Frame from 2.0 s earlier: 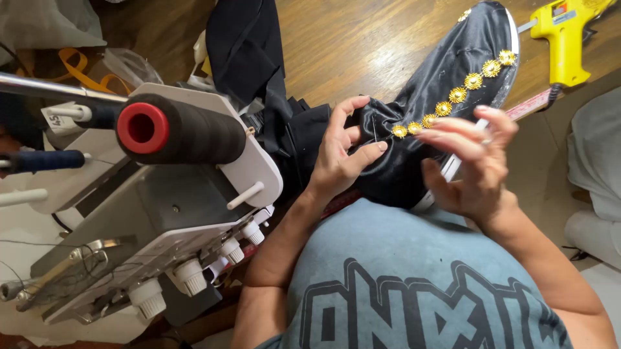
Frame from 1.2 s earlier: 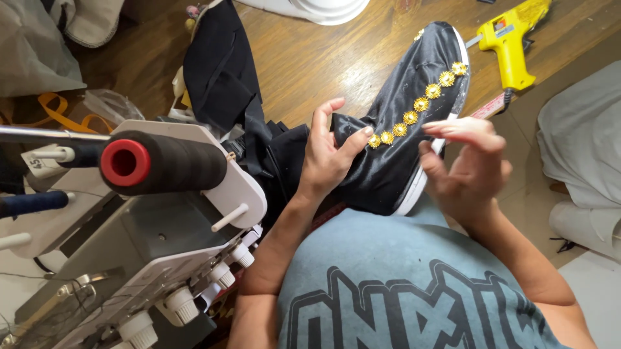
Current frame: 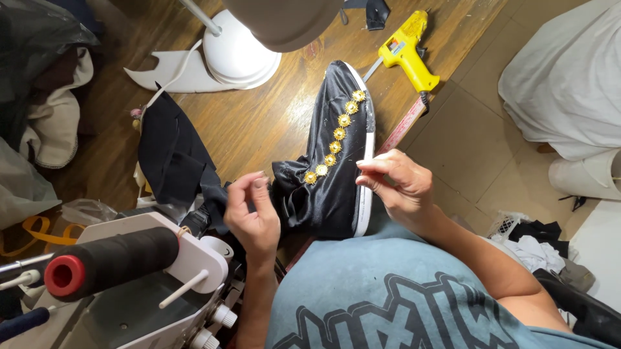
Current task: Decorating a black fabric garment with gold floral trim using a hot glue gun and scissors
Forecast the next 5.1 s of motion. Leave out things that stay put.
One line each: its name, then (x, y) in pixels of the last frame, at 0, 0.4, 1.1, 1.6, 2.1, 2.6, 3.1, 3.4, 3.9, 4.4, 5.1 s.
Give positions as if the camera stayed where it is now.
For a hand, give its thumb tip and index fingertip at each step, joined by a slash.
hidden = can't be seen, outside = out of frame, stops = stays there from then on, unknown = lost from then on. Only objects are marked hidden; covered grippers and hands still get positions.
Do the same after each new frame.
black satin shoe with gold side trim and two toe flowers: (332, 153) (332, 153) (331, 150) (330, 140) (327, 146) (336, 144) (337, 144) (334, 144) (289, 119) (288, 120) (303, 124)
left hand: (256, 177)/(259, 174) (267, 189)/(269, 206) (316, 178)/(316, 181) (300, 176)/(305, 197) (309, 170)/(292, 196) (315, 172)/(319, 177) (314, 172)/(320, 173) (314, 175)/(323, 174) (307, 176)/(278, 184) (297, 149)/(277, 178) (272, 132)/(281, 149)
right hand: (355, 178)/(357, 167) (356, 174)/(353, 170) (345, 173)/(345, 166) (323, 175)/(313, 179) (330, 189)/(318, 169) (348, 180)/(338, 159) (359, 168)/(347, 141) (346, 171)/(333, 148) (366, 148)/(370, 123) (318, 163)/(330, 138) (314, 143)/(316, 122)

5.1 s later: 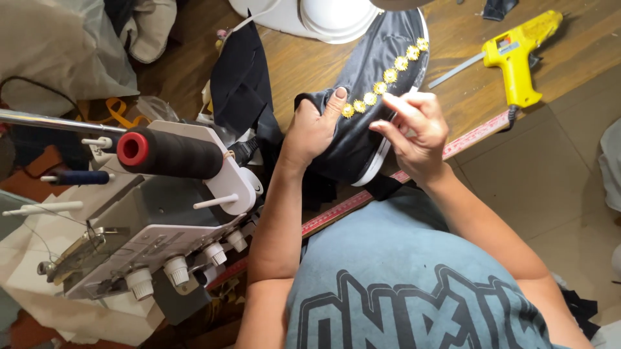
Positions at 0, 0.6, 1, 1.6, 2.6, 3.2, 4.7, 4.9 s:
black satin shoe with gold side trim and two toe flowers: (371, 97) (367, 98) (367, 103) (401, 111) (397, 93) (381, 73) (370, 71) (370, 71)
yellow hot glue gun: (516, 50) (516, 50) (516, 50) (516, 50) (516, 50) (516, 50) (455, 122) (452, 119)
left hand: (340, 94)/(341, 114) (353, 103)/(347, 104) (315, 92)/(301, 133) (332, 121)/(332, 122) (435, 157)/(416, 80) (339, 116)/(375, 58) (384, 115)/(389, 114) (385, 114)/(389, 113)
right hand: (376, 119)/(386, 98) (364, 153)/(367, 155) (483, 153)/(494, 176) (455, 123)/(452, 121) (435, 108)/(434, 81) (432, 127)/(443, 135) (445, 132)/(446, 139) (440, 128)/(445, 141)

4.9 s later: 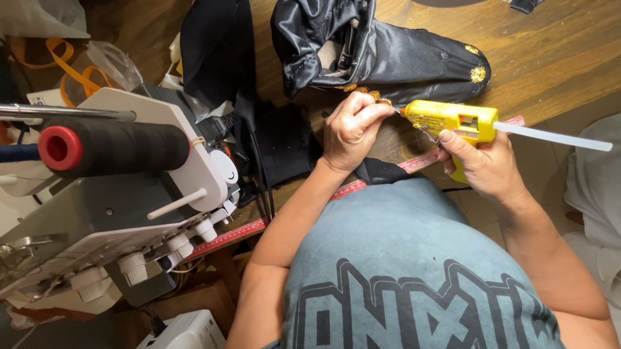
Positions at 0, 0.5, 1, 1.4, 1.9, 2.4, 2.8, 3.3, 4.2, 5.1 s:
yellow hot glue gun: (456, 124) (454, 125) (493, 143) (527, 153) outside outside outside outside (535, 208) outside
black satin fabric strip: (380, 172) (380, 172) (380, 172) (380, 172) (380, 172) (416, 164) (412, 166) (441, 188) (482, 207) (449, 187)
left hand: (385, 108)/(391, 109) (392, 109)/(382, 117) (397, 107)/(385, 114) (399, 104)/(378, 128) (400, 101)/(382, 127) (411, 167)/(392, 164) (387, 149)/(391, 149) (445, 180)/(448, 178) (506, 180)/(508, 176) (430, 186)/(429, 190)
right hand: (442, 133)/(444, 147) (441, 135)/(446, 163) (479, 153)/(475, 150) (517, 163)/(505, 146) outside outside outside (566, 177)/(602, 164) (468, 215)/(501, 193) (557, 224)/(610, 207)

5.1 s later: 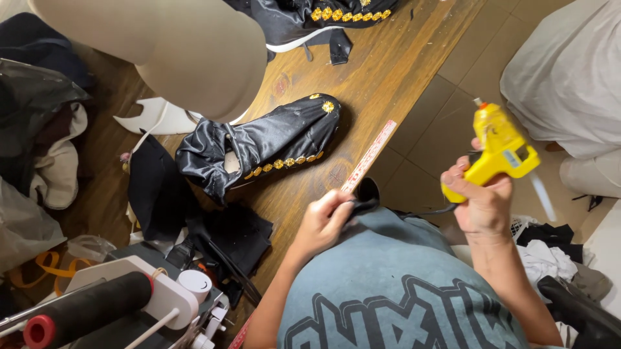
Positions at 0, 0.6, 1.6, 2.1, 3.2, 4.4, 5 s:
yellow hot glue gun: (500, 147) (532, 119) (389, 93) (371, 92) stops
black satin fabric strip: (363, 197) (234, 223) (219, 236) stops
left hand: (349, 204)/(353, 207) (252, 238)/(236, 229) (303, 195)/(284, 199) (316, 141)/(297, 140) (308, 122)/(302, 93) (331, 144)/(315, 90) (330, 147)/(315, 93)
right hand: (451, 178)/(475, 146) (486, 142)/(493, 117) (389, 117)/(394, 75) (380, 121)/(392, 73) (328, 109)/(335, 112) (334, 135)/(344, 119) (347, 127)/(348, 121)

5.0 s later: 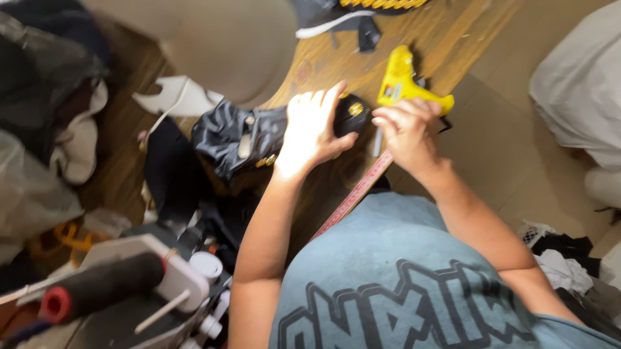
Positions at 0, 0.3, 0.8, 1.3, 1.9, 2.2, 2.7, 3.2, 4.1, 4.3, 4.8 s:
black satin shoe with gold side trim and two toe flowers: (279, 131) (283, 127) (282, 126) (282, 128) (280, 128) (282, 130) (281, 129) (280, 139) (286, 142) stops
left hand: (354, 140)/(344, 81) (357, 136)/(348, 87) (356, 133)/(359, 80) (356, 136)/(361, 94) (356, 138)/(362, 96) (356, 141)/(364, 105) (355, 143)/(367, 106) (353, 149)/(358, 118) (411, 209)/(426, 198) (395, 219)/(427, 209) (405, 241)/(433, 206)
right hand: (373, 119)/(375, 114) (373, 120)/(381, 114) (367, 115)/(371, 108) (369, 113)/(372, 117) (362, 123)/(367, 114) (364, 115)/(369, 116) (363, 150)/(368, 151) (410, 179)/(412, 192) (411, 202)/(422, 198) (422, 212)/(420, 209) (503, 155)/(483, 172)

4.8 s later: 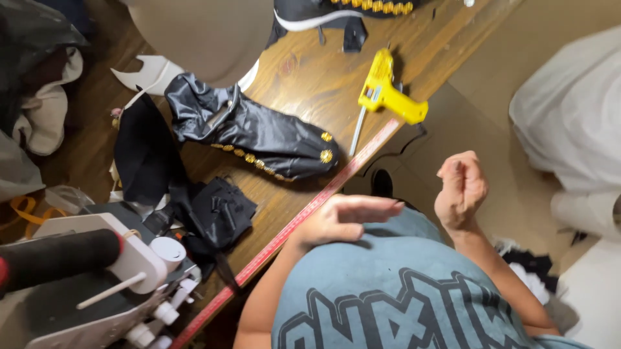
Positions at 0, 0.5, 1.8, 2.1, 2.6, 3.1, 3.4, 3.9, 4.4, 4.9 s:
black satin shoe with gold side trim and two toe flowers: (254, 131) (254, 131) (254, 131) (255, 133) (253, 129) (252, 145) stops
short silver-backed piece of floral trim: hidden hidden outside outside (446, 2) (435, 41) (435, 41) (441, 41) (461, 24) (459, 29)
silver metal scissors: hidden hidden outside outside outside outside outside outside outside (537, 45)
left hand: (359, 235)/(391, 204) (257, 228)/(253, 209) (242, 120)/(202, 112) (211, 93)/(206, 101) (214, 102)/(204, 108) (433, 104)/(417, 111) (438, 64)/(444, 40) (438, 46)/(432, 41) (455, 35)/(445, 16) (448, 33)/(443, 15)
right hand: (461, 160)/(442, 176) (431, 20)/outside (345, 56)/(334, 50) (385, 69)/(378, 57) (451, 5)/(455, 4) (455, 48)/(454, 50) (494, 13)/(490, 13) outside outside (562, 78)/(526, 78)

